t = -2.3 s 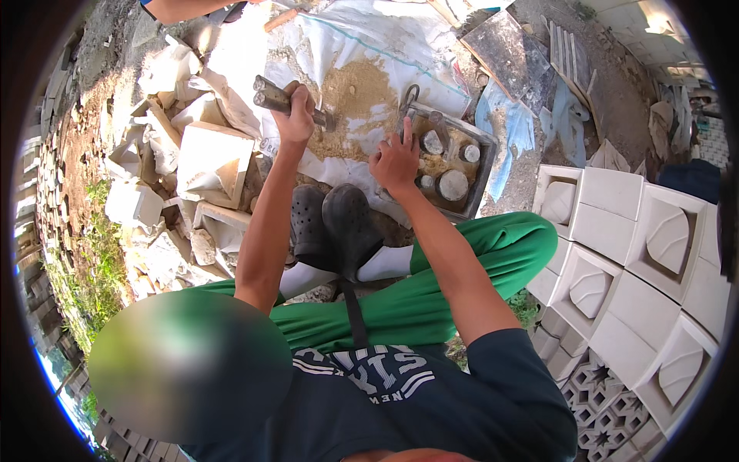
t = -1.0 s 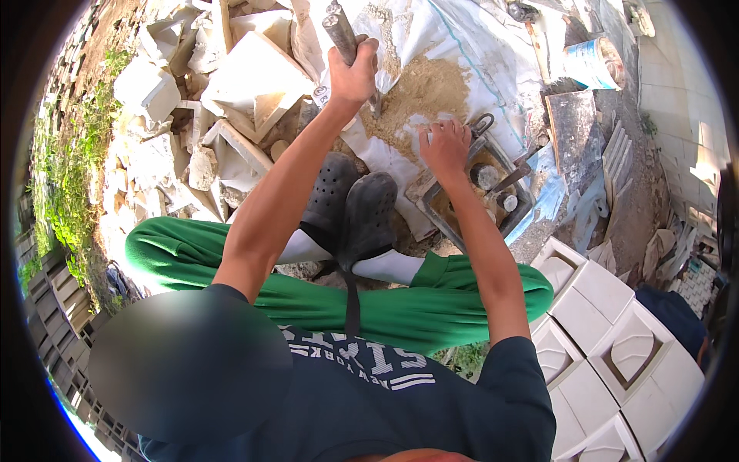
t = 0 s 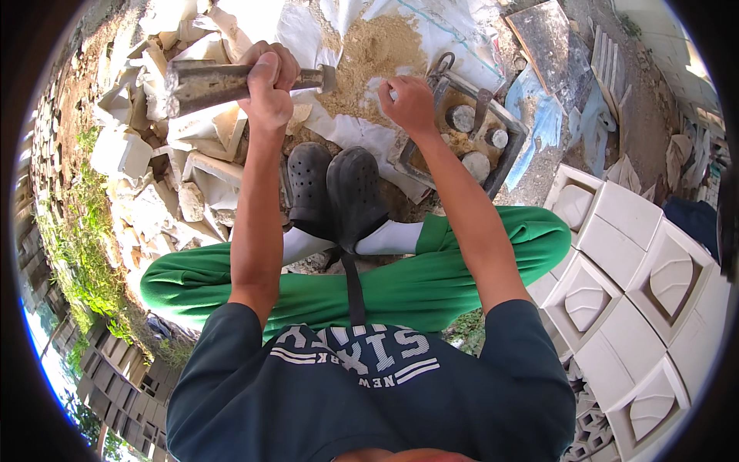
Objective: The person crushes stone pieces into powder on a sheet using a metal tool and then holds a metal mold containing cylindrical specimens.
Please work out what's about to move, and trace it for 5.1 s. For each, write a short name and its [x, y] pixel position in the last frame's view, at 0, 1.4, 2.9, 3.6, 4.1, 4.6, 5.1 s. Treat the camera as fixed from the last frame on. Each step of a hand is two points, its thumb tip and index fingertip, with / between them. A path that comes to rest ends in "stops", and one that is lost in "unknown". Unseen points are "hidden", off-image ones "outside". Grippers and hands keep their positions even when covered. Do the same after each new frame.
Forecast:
metal tamping tool: [242, 83] [258, 110] [272, 83] [288, 91] [285, 88] [289, 81] [343, 45]
left hand: [267, 59]/[270, 80] [277, 91]/[278, 105] [275, 59]/[276, 79] [294, 66]/[293, 87] [302, 67]/[297, 87] [309, 62]/[306, 82] [342, 84]/[335, 63]

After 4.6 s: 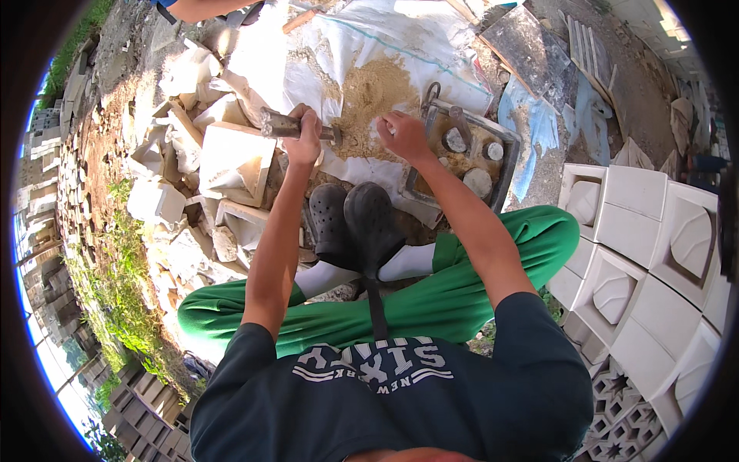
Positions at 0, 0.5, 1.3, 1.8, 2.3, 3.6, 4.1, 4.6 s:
metal tamping tool: [298, 128] [337, 91] [339, 111] [342, 101] [350, 99] [337, 105] [350, 110] [368, 110]
left hand: [312, 110]/[312, 127] [344, 125]/[335, 108] [256, 59]/[249, 51] [324, 161]/[317, 147] [323, 167]/[312, 151] [312, 165]/[313, 159] [320, 166]/[318, 151] [315, 161]/[316, 156]
right hand: [381, 126]/[385, 128] [314, 86]/[322, 99] [310, 77]/[326, 95] [320, 78]/[333, 93] [331, 84]/[345, 99] [317, 96]/[328, 110] [338, 90]/[351, 105] [359, 92]/[368, 104]

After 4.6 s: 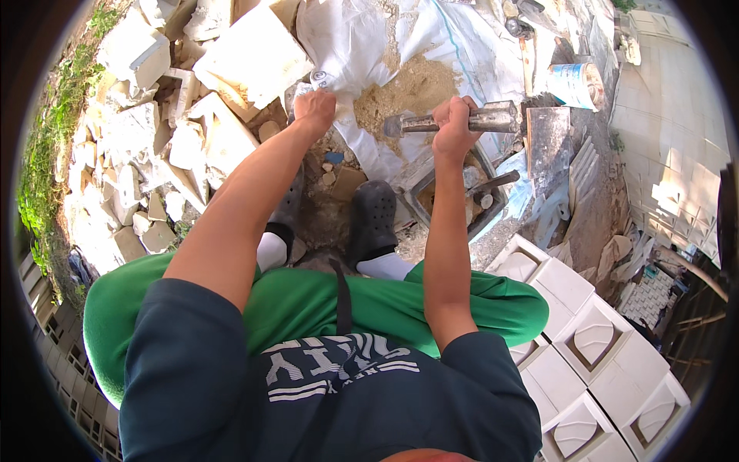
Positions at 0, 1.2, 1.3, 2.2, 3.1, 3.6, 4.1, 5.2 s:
metal tamping tool: [453, 120] [467, 137] [472, 140] [473, 123] [465, 113] [459, 115] [459, 116] [437, 107]
left hand: [332, 112]/[334, 108] [332, 169]/[329, 157] [337, 158]/[340, 140] [324, 115]/[323, 99] [328, 125]/[323, 99] stops
right hand: [457, 100]/[457, 117] [470, 108]/[471, 129] [477, 113]/[476, 134] [486, 91]/[488, 121] [463, 82]/[464, 109] [448, 86]/[450, 111] [446, 86]/[451, 113] [433, 85]/[436, 105]

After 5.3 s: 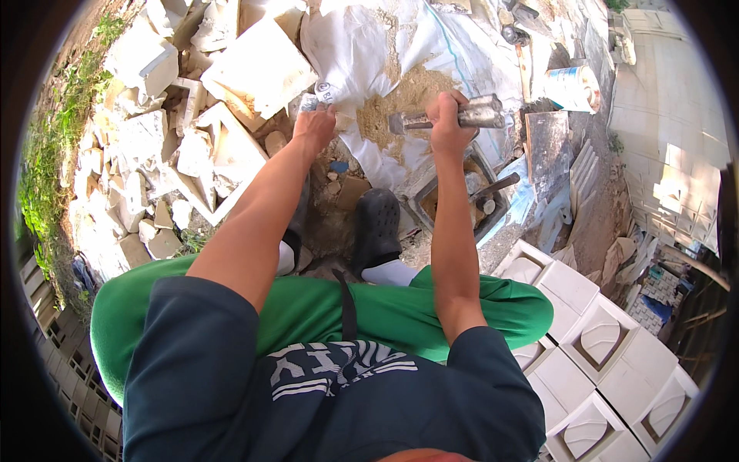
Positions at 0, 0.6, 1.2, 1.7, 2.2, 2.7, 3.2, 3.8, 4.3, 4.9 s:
metal tamping tool: [446, 117] [439, 130] [433, 115] [427, 112] [426, 102] [432, 93] [440, 93] [447, 102] [465, 107] [425, 103]
right hand: [443, 97]/[446, 116] [456, 109]/[456, 128] [443, 94]/[443, 111] [431, 90]/[434, 109] [426, 85]/[430, 103] [431, 74]/[437, 92] [436, 76]/[442, 95] [434, 79]/[442, 100] [456, 81]/[467, 105] [423, 77]/[424, 92]

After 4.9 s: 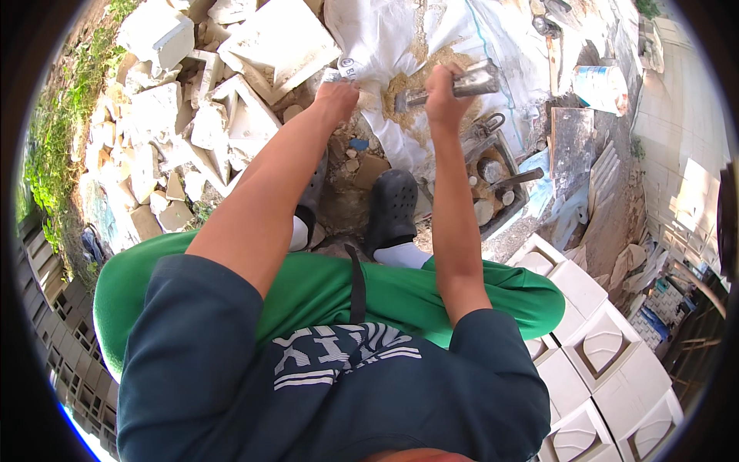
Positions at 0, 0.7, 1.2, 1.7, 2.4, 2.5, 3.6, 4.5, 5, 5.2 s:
metal tamping tool: [446, 88] [483, 70] [496, 75] [502, 113] [483, 82] [498, 86] [489, 151] [496, 152] stops
white woven sack sheet: [418, 58] [418, 58] [418, 58] [418, 58] [418, 58] [418, 58] [433, 73] [443, 74] stops
left hand: [345, 110]/[349, 89] [341, 114]/[345, 85] [339, 113]/[344, 86] [342, 113]/[350, 84] [339, 107]/[343, 91] [337, 104]/[342, 89] [363, 111]/[348, 110] [377, 96]/[393, 98] [379, 98]/[399, 99] [378, 98]/[399, 100]
right hand: [444, 61]/[445, 77] [472, 44]/[470, 63] [471, 48]/[464, 73] [485, 84]/[485, 104] [478, 58]/[480, 76] [489, 63]/[490, 82] [488, 131]/[488, 135] [496, 133]/[496, 143] stops

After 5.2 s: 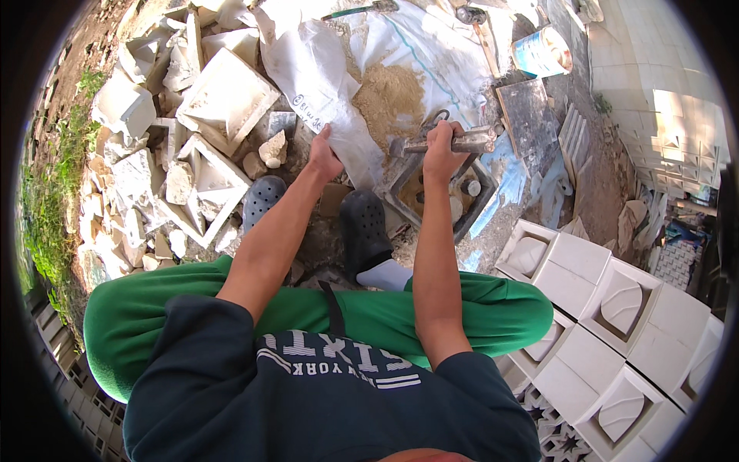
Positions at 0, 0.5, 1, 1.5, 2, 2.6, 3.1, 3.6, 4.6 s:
metal tamping tool: [442, 143] [438, 148] [459, 112] [453, 134] [445, 145] [449, 152] [447, 148] [454, 109] [476, 154]
white woven sack sheet: [375, 89] [371, 90] [365, 78] [371, 84] stops
left hand: [329, 127]/[350, 124] [340, 135]/[345, 140] [352, 136]/[361, 140] [334, 130]/[355, 124] [344, 117]/[362, 118] [338, 111]/[360, 102] [309, 111]/[325, 103] [307, 134]/[298, 134] [413, 112]/[381, 81]
right hand: [442, 124]/[443, 137] [444, 125]/[439, 129] [479, 92]/[469, 94] [468, 109]/[471, 119] [457, 123]/[455, 132] [460, 130]/[461, 137] [461, 123]/[463, 128] [477, 85]/[473, 92] [482, 137]/[477, 160]

